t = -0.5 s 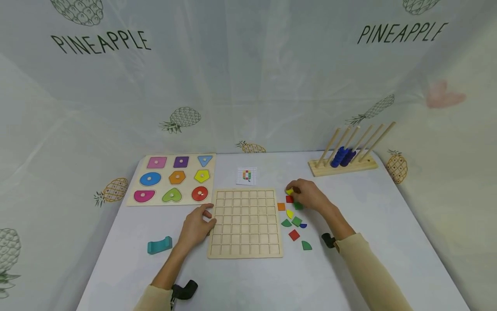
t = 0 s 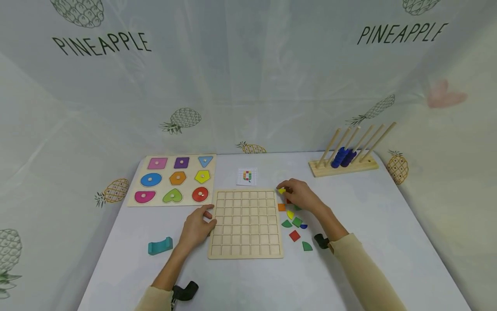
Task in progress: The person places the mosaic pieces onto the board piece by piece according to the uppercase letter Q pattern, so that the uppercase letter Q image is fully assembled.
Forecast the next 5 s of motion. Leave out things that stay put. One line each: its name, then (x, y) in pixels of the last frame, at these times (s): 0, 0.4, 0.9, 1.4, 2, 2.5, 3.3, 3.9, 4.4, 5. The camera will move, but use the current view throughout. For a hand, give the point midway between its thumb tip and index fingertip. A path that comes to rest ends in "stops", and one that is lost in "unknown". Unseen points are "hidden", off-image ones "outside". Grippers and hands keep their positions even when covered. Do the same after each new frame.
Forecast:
yellow quarter-circle tile: (282, 191) (272, 192) (261, 195) (252, 199) (244, 201) (239, 202) stops
right hand: (282, 193) (271, 194) (260, 196) (254, 199) (246, 200) (241, 202) (236, 204) (238, 204) (239, 205) (252, 203)

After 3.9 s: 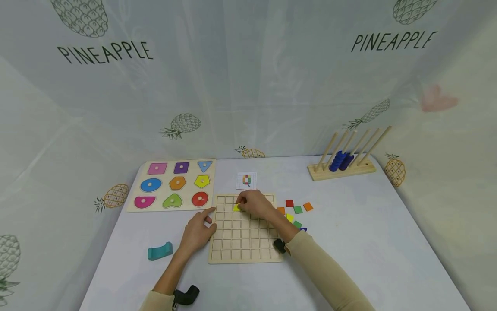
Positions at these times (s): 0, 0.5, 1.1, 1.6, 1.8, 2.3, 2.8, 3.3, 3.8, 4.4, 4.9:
red square tile: (290, 203) (290, 203) (290, 203) (290, 203) (290, 203) (289, 204) (289, 203) (286, 202) (268, 200) (248, 204) (244, 207)
right hand: (238, 208) (238, 208) (251, 206) (283, 200) (290, 200) (291, 205) (291, 206) (288, 204) (268, 201) (247, 206) (244, 208)

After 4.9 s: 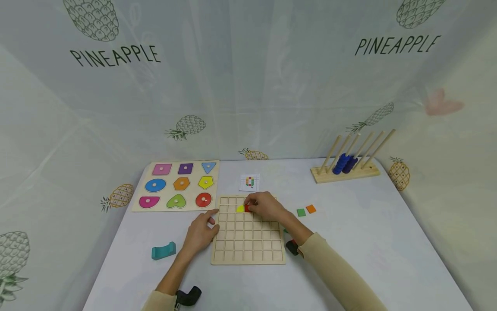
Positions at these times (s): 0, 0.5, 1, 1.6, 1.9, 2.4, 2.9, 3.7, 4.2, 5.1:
right hand: (247, 209) (247, 209) (247, 209) (248, 210) (248, 210) (250, 208) (260, 206) (296, 208) (293, 221) (292, 226)

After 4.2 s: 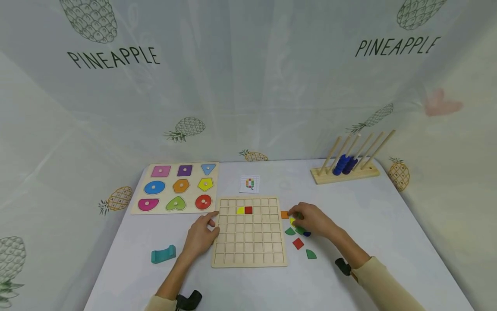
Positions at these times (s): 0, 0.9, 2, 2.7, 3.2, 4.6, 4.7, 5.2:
yellow quarter-circle tile: (293, 221) (293, 222) (296, 224) (282, 220) (267, 215) (256, 209) stops
right hand: (293, 222) (293, 227) (296, 229) (284, 223) (269, 217) (256, 210) stops

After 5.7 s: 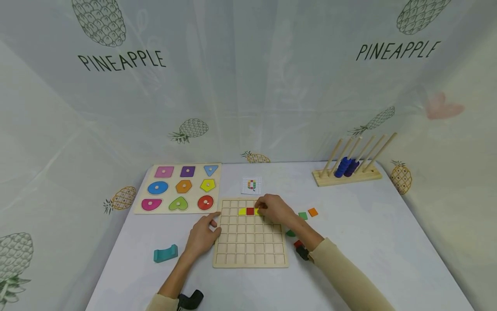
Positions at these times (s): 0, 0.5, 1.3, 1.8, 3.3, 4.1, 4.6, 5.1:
green square tile: (303, 216) (303, 216) (302, 216) (302, 215) (273, 214) (258, 220) stops
right hand: (258, 212) (278, 209) (303, 215) (304, 217) (275, 216) (258, 221) stops

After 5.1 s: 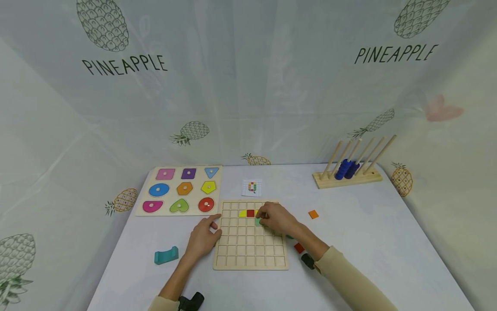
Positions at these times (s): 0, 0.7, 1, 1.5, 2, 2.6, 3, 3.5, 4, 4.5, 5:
green square tile: (302, 234) (302, 234) (302, 234) (302, 234) (301, 231) (299, 231) (290, 228) (264, 229) (259, 230) stops
right hand: (259, 223) (276, 218) (289, 217) (301, 232) (303, 236) (302, 234) (293, 229) (266, 230) (259, 232) stops

